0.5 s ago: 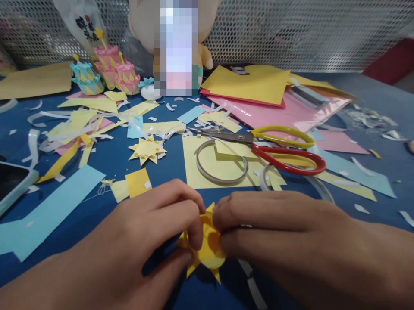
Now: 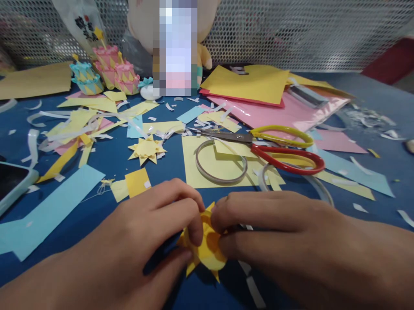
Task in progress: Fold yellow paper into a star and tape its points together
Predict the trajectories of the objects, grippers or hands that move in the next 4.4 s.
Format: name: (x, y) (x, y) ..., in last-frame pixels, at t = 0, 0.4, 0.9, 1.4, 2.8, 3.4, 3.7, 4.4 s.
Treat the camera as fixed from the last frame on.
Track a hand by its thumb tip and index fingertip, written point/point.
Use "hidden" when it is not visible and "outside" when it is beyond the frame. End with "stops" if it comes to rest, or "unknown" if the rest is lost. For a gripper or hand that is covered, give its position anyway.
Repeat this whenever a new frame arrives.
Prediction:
pale yellow paper strip: (208, 245) (208, 244) (208, 242) (212, 239) (209, 235) (202, 221) (200, 218) (204, 249)
left hand: (191, 232)/(200, 258) (187, 234)/(211, 239) (188, 226)/(203, 235) (181, 229)/(202, 254) (193, 226)/(203, 234) (209, 236)/(210, 220) (203, 221)/(199, 231) (169, 215)/(202, 206)
right hand: (239, 244)/(224, 264) (235, 234)/(224, 256) (237, 224)/(243, 260) (236, 228)/(242, 258) (239, 236)/(239, 265) (223, 215)/(224, 231) (223, 211)/(221, 226) (243, 230)/(238, 266)

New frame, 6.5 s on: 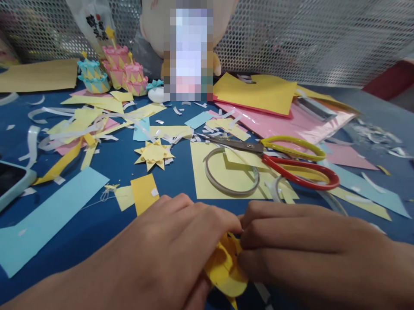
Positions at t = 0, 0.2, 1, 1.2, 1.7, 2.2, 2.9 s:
left hand: (203, 250)/(240, 239) (211, 257)/(240, 240) (211, 243)/(235, 239) (212, 247)/(235, 245) (210, 253)/(234, 251) (212, 253)/(231, 256) (211, 250)/(231, 255)
right hand: (256, 254)/(243, 285) (255, 254)/(244, 288) (254, 249)/(246, 279) (258, 248)/(251, 281) (256, 248)/(244, 282) (254, 255)/(249, 287) (257, 257)/(243, 282)

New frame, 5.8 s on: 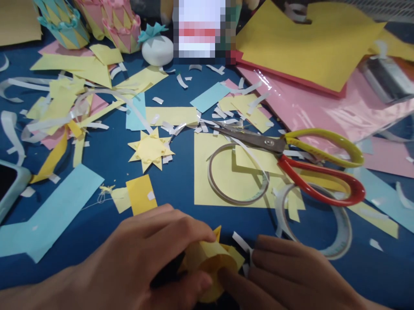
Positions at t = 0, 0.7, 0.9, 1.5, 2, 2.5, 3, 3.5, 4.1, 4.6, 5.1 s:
left hand: (206, 264)/(216, 246) (204, 250)/(215, 250) (203, 246)/(214, 249) (200, 238)/(215, 237) (203, 250)/(214, 239) (223, 288)/(223, 283) unknown

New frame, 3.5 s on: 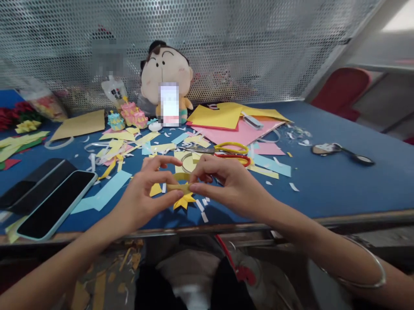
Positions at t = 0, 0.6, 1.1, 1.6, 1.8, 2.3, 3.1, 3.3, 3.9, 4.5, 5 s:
pale yellow paper strip: (180, 183) (184, 168) (183, 154) (180, 153) (180, 155) (181, 164) (181, 164) (180, 162) (186, 172) stops
left hand: (182, 188)/(176, 196) (186, 175)/(178, 182) (183, 159)/(178, 165) (185, 156)/(180, 165) (186, 158)/(181, 166) (187, 166)/(185, 169) (184, 163)/(180, 165) (183, 163)/(179, 164) (189, 178)/(191, 179) (192, 179)/(191, 179) (191, 174)/(190, 175)
right hand: (188, 184)/(192, 190) (190, 170)/(193, 175) (187, 158)/(189, 161) (186, 158)/(185, 159) (187, 158)/(183, 161) (186, 164)/(184, 170) (186, 165)/(187, 171) (193, 160)/(188, 155) (183, 177)/(190, 177) stops

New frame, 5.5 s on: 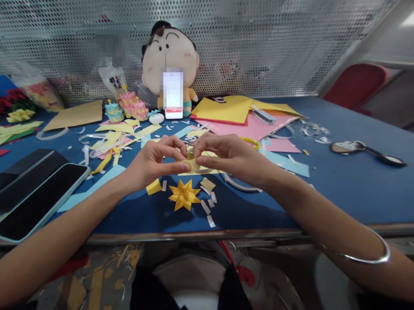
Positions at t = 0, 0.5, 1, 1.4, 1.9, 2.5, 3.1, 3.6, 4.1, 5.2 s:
pale yellow paper strip: (192, 160) (189, 156) (172, 146) (162, 147) (162, 148) (214, 152) (214, 152) (214, 152) (214, 152) (210, 151)
thin tape roll: (196, 163) (196, 163) (196, 160) (194, 134) (184, 131) (210, 141) (242, 153) stops
wider white tape roll: (242, 178) (242, 178) (242, 178) (242, 178) (242, 178) (258, 175) (218, 114) (219, 102) (190, 120) (159, 134)
left hand: (195, 169)/(191, 171) (184, 154)/(181, 167) (161, 134)/(159, 145) (163, 137)/(161, 139) (169, 131)/(170, 138) (178, 135)/(196, 118) (208, 122)/(217, 117) (210, 117)/(210, 121) (200, 106)/(211, 114) (205, 160)/(202, 156)
right hand: (192, 160)/(197, 163) (193, 151)/(194, 155) (205, 169)/(203, 171) (207, 147)/(205, 148) (206, 142)/(198, 156) (240, 174)/(243, 182) (224, 123)/(216, 118) (221, 111)/(223, 121) (220, 129)/(215, 109) (218, 131)/(231, 127)

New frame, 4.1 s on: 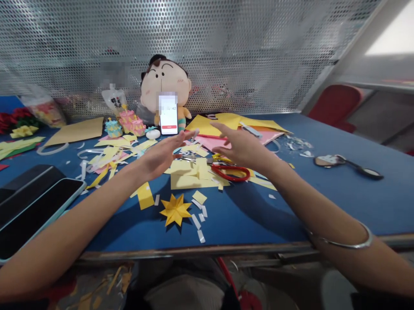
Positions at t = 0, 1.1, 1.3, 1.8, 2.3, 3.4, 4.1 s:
pale yellow paper strip: (202, 169) (203, 166) (201, 165) (184, 154) (185, 154) (196, 158) (197, 157)
wider white tape roll: (181, 140) (155, 152) stops
small piece of white tape: hidden (207, 141) (206, 143) (196, 145) (194, 147) (199, 154) (200, 155)
left hand: (190, 128)/(201, 134) (198, 175)/(195, 171) (194, 166)/(193, 171) (192, 151)/(192, 148) (194, 151)/(194, 147) (194, 157)/(201, 156) (194, 157)/(201, 157)
right hand: (211, 146)/(206, 128) (206, 149)/(217, 147) (206, 151)/(213, 145) (197, 150)/(203, 149) (196, 151)/(207, 140) (203, 151)/(213, 140) (202, 151)/(212, 140)

